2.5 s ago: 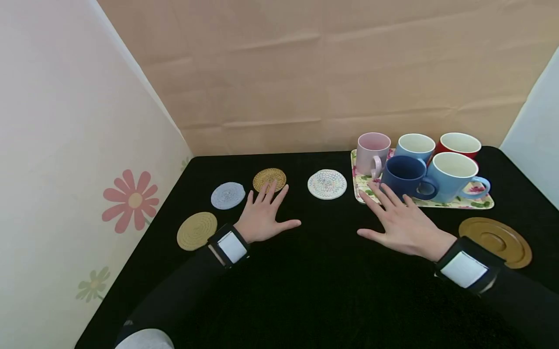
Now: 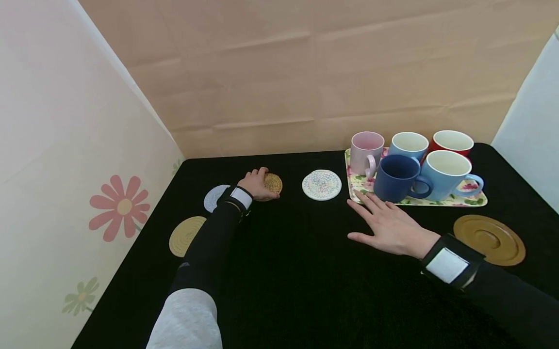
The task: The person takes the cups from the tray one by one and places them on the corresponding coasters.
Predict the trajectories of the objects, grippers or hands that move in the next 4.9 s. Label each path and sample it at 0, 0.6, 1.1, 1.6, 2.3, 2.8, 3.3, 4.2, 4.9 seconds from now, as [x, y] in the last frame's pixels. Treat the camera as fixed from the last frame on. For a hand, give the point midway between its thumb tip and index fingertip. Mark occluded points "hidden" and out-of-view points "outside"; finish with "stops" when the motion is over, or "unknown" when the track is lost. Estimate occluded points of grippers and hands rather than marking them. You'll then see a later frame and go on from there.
woven rattan coaster: [266, 186] [273, 196] [281, 206] [282, 217] [282, 223] [282, 223] [283, 229] [285, 242] [285, 245]
left hand: [277, 182] [285, 194] [293, 204] [294, 216] [286, 221] [284, 221] [284, 228] [287, 241] [287, 247]

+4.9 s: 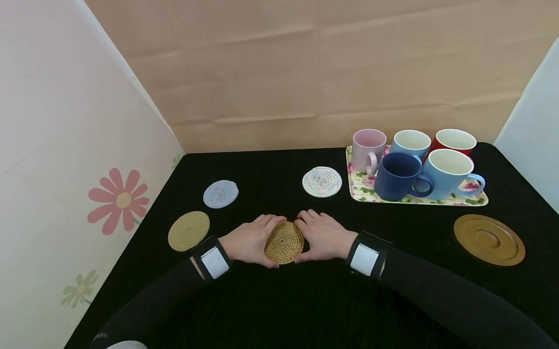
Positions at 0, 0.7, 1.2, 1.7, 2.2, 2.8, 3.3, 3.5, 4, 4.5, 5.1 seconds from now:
white speckled coaster: [321, 181] [321, 181] [321, 181] [323, 181] [323, 181] [324, 183] [326, 192] [326, 195] [330, 199] [331, 201] [333, 206]
left hand: [287, 244] [286, 237] [311, 189] [332, 178] [332, 178] [333, 182] [334, 192] [334, 195] [335, 200] [335, 200] [338, 206]
right hand: [299, 246] [317, 241] [349, 237] [371, 230] [372, 231] [375, 230] [372, 230] [366, 223] [340, 200] [336, 200] [338, 206]

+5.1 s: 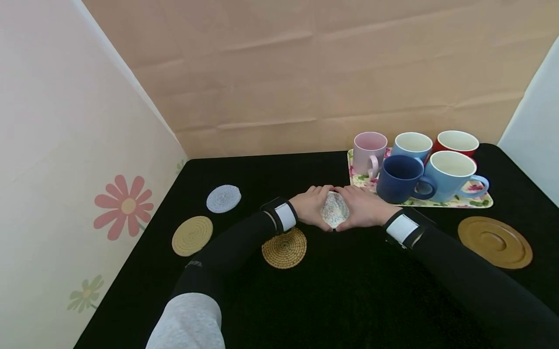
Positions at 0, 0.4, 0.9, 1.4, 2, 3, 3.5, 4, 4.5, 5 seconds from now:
white speckled coaster: [335, 209] [338, 214] [343, 222] [350, 232] [349, 232] [353, 239] [355, 244] stops
left hand: [339, 209] [342, 214] [347, 222] [357, 231] [349, 228] [353, 235] [353, 239] [352, 239] [352, 240] [345, 232]
right hand: [340, 209] [343, 214] [350, 222] [359, 232] [362, 233] [366, 242] stops

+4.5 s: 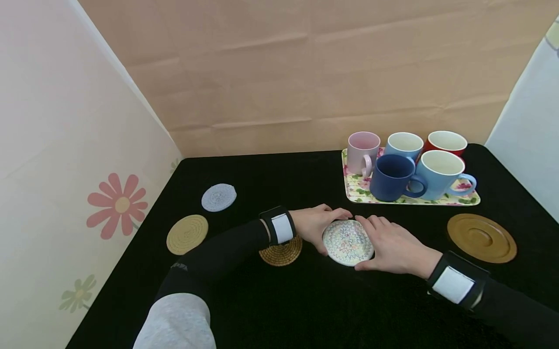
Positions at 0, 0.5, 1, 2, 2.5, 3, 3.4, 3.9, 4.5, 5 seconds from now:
tan braided coaster: [187, 235] [187, 235] [187, 235] [187, 235] [188, 233] [189, 233] [190, 233] [193, 234] [203, 237] [212, 239]
left hand: [346, 237] [339, 229] [299, 219] [210, 213] [201, 225] [201, 226] [202, 226] [204, 228] [216, 231] [226, 234]
right hand: [361, 244] [361, 242] [348, 236] [316, 228] [315, 229] [320, 227] [326, 226] [331, 227] [329, 232] [305, 235]

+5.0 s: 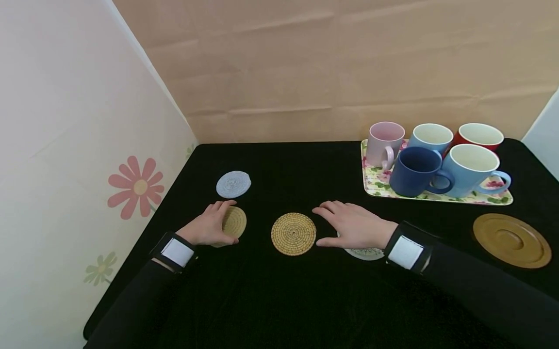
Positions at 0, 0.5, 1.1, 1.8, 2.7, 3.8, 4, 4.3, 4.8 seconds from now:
tan braided coaster: [226, 227] [235, 229] stops
left hand: [239, 223] [248, 226] [253, 229] [251, 229] [264, 217] [336, 225] [348, 227] unknown
right hand: [320, 229] [309, 230] [308, 229] [312, 227] [353, 219] [486, 223] [497, 226] [505, 234] [499, 235]

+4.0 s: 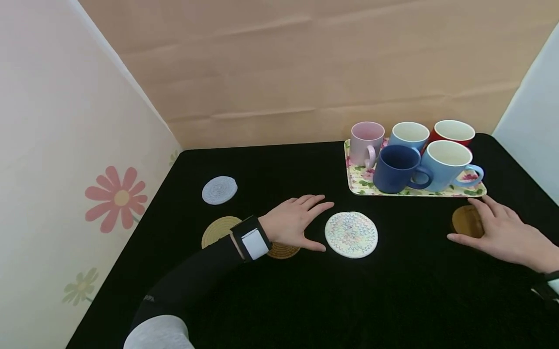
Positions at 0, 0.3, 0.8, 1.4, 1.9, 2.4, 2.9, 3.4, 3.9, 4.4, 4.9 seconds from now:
brown wooden coaster: [488, 230] [489, 229] [483, 229] [466, 229] [450, 231] [432, 233] [425, 234] stops
right hand: [473, 218] [481, 224] [476, 226] [455, 226] [439, 230] [422, 234] [414, 236] [413, 235] [402, 222] [395, 226] [386, 235]

